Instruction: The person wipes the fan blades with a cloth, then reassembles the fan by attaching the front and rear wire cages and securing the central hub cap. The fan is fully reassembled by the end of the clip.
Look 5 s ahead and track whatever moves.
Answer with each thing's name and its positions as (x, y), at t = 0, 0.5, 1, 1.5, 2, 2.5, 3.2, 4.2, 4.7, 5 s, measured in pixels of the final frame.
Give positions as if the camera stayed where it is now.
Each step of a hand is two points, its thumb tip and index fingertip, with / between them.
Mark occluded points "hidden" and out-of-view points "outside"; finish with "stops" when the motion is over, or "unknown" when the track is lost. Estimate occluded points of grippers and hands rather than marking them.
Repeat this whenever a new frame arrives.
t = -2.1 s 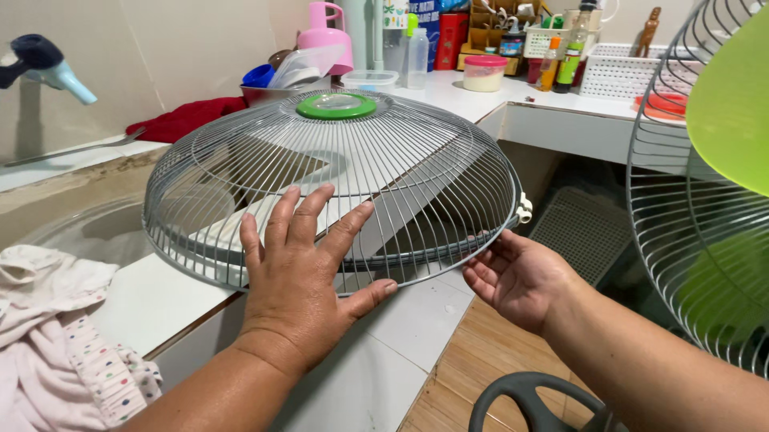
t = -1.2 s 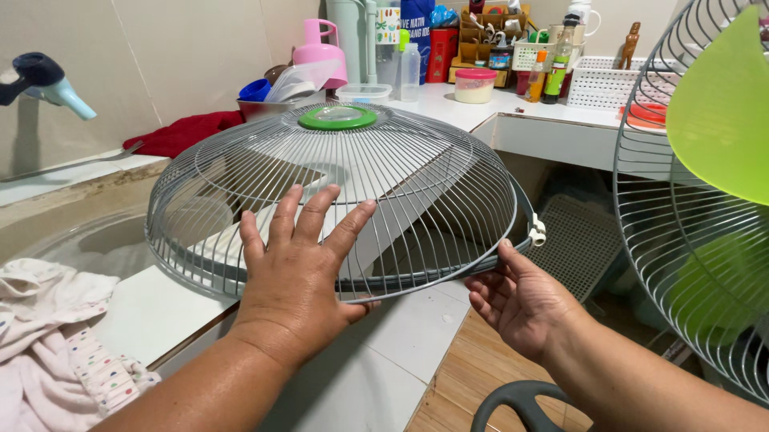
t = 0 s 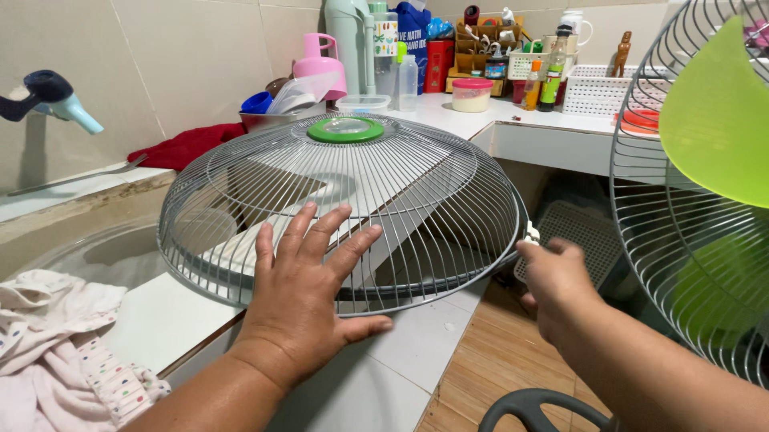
domed wire fan cage with green center badge: (342, 210) (327, 207) (334, 209) (345, 202) (343, 178) (336, 132) (363, 109) (346, 47) (359, 91) (379, 70)
gray plastic fan rim ring with white clip: (351, 220) (333, 211) stops
left hand: (389, 325)/(375, 221) (215, 204)/(146, 206) (210, 216)/(138, 216) (140, 181)/(144, 209) (117, 190)/(129, 219) (94, 164)/(119, 195) (85, 157)/(134, 187) (38, 179)/(121, 227) (75, 204)/(135, 246) (61, 198)/(126, 252)
right hand: (520, 241)/(536, 243) (499, 215)/(493, 226) (516, 214)/(500, 217) (547, 190)/(520, 200) (571, 154)/(548, 182) (589, 136)/(566, 161) (673, 119)/(642, 171) outside/(673, 87) (683, 86)/(641, 153) (709, 83)/(662, 150)

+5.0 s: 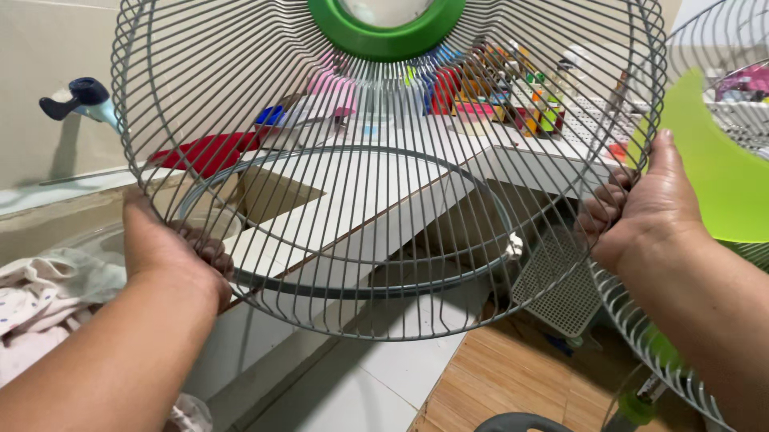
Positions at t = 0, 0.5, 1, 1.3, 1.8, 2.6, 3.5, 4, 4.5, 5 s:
domed wire fan cage with green center badge: (387, 102) (416, 127) (514, 201) (638, 223) (697, 229) (562, 121) (455, 151) (416, 160) (381, 215) (348, 214)
gray plastic fan rim ring with white clip: (346, 221) (346, 221) (346, 221) (346, 221) (331, 209) (206, 53) (320, 84) (248, 64) (226, 172) (214, 189)
left hand: (124, 187)/(168, 236) (165, 284)/(224, 326) (257, 270)/(306, 294) (305, 259)/(328, 280) (334, 265)/(318, 258) outside (367, 66)/(340, 78) (367, 99)/(341, 96) (332, 195)/(313, 189) (328, 228)/(314, 224)
right hand: (670, 129)/(630, 184) outside/(756, 176) outside outside outside outside (645, 123)/(647, 132) (555, 145)/(548, 148) (502, 242)/(488, 237) (477, 227)/(469, 255)

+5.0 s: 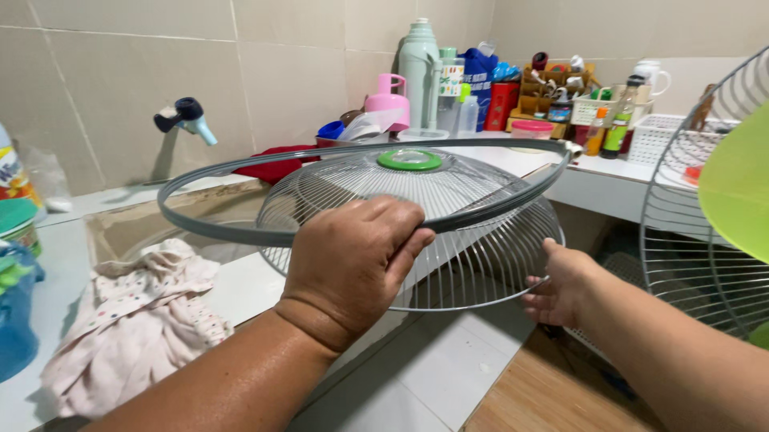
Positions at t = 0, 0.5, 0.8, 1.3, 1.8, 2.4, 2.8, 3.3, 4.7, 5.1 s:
domed wire fan cage with green center badge: (415, 222) (397, 219) (397, 219) (397, 219) (397, 219) hidden hidden hidden hidden hidden
gray plastic fan rim ring with white clip: (363, 192) (374, 190) (493, 165) (684, 199) outside outside outside outside outside outside
left hand: (434, 233)/(416, 229) (476, 246)/(460, 240) (586, 283)/(571, 259) outside outside outside outside outside (754, 25)/(747, 21) (741, 29)/(734, 23)
right hand: (552, 242)/(539, 270) (570, 190)/(540, 218) (659, 148)/(658, 139) outside unknown

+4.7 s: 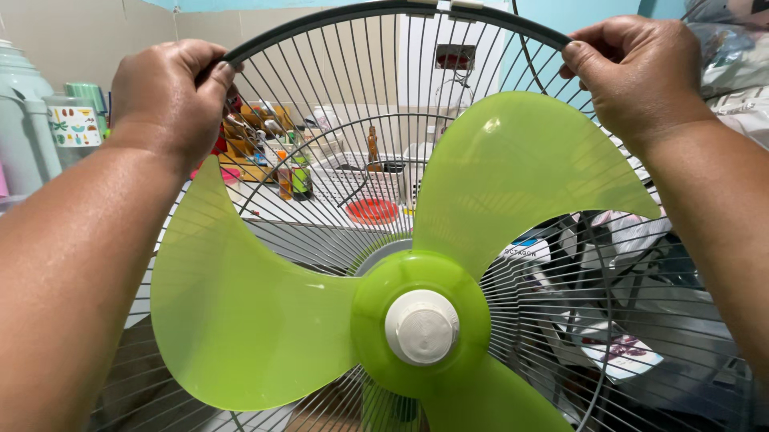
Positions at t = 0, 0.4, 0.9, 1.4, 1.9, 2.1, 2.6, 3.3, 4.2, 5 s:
gray plastic fan rim ring with white clip: (415, 330) (411, 332) (413, 334) (417, 337) (424, 337) (412, 335) (416, 321) (415, 330) (424, 331) (397, 336)
left hand: (231, 66)/(231, 61) (218, 71)/(212, 62) (199, 88)/(198, 84) (195, 94)/(191, 88) (197, 71)/(219, 99) (200, 74)/(215, 103) (200, 77)/(206, 89) (197, 88)/(187, 92) (165, 111)/(160, 107) (39, 270)/(52, 276)
right hand: (572, 45)/(569, 45) (581, 49)/(578, 47) (611, 70)/(609, 74) (606, 72)/(607, 73) (603, 75)/(603, 76) (602, 77)/(603, 78) (609, 76)/(611, 82) (613, 76)/(616, 80) (626, 97)/(623, 101) (702, 206)/(679, 217)

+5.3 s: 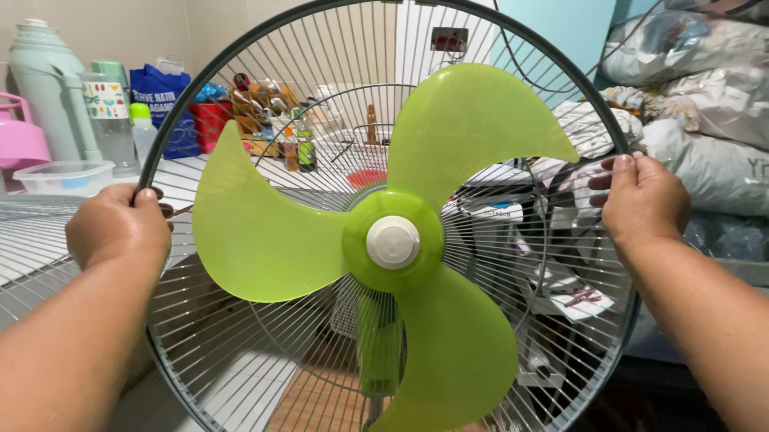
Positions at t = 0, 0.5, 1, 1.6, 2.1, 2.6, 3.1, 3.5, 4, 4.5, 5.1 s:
gray plastic fan rim ring with white clip: (387, 240) (391, 236) (405, 234) (398, 237) (407, 226) (414, 227) (367, 215) (389, 216) (388, 215) (392, 211) (398, 213)
left hand: (150, 194)/(153, 203) (158, 195)/(164, 205) (163, 252)/(178, 248) (155, 271)/(170, 270) (172, 277)/(182, 280) (192, 336)/(200, 334) (220, 410)/(229, 413) (246, 414)/(245, 410) (244, 405)/(241, 409) outside outside
right hand: (620, 159)/(606, 171) (629, 171)/(618, 187) (649, 196)/(634, 210) (658, 188)/(641, 203) (670, 193)/(650, 205) (657, 264)/(646, 267) (549, 400)/(541, 416) (533, 423)/outside (533, 427)/outside outside outside

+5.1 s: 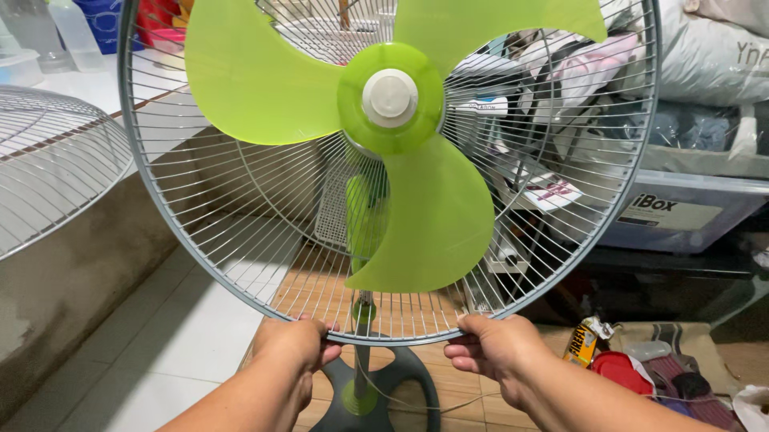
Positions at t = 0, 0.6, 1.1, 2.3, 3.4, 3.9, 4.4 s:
gray plastic fan rim ring with white clip: (389, 91) (370, 85) (368, 86) (387, 77) (372, 80) (365, 81) (371, 75)
left hand: (322, 323)/(307, 320) (367, 326)/(373, 329) (362, 324)/(364, 329) (396, 309)/(407, 315) (389, 316)/(398, 317) (379, 316)/(386, 321) (361, 306)/(371, 315)
right hand: (465, 319)/(459, 330) (541, 276)/(535, 281) (569, 241)/(568, 245) (588, 184)/(589, 193) (591, 166)/(592, 174) (545, 228)/(545, 233) (547, 233)/(545, 240)

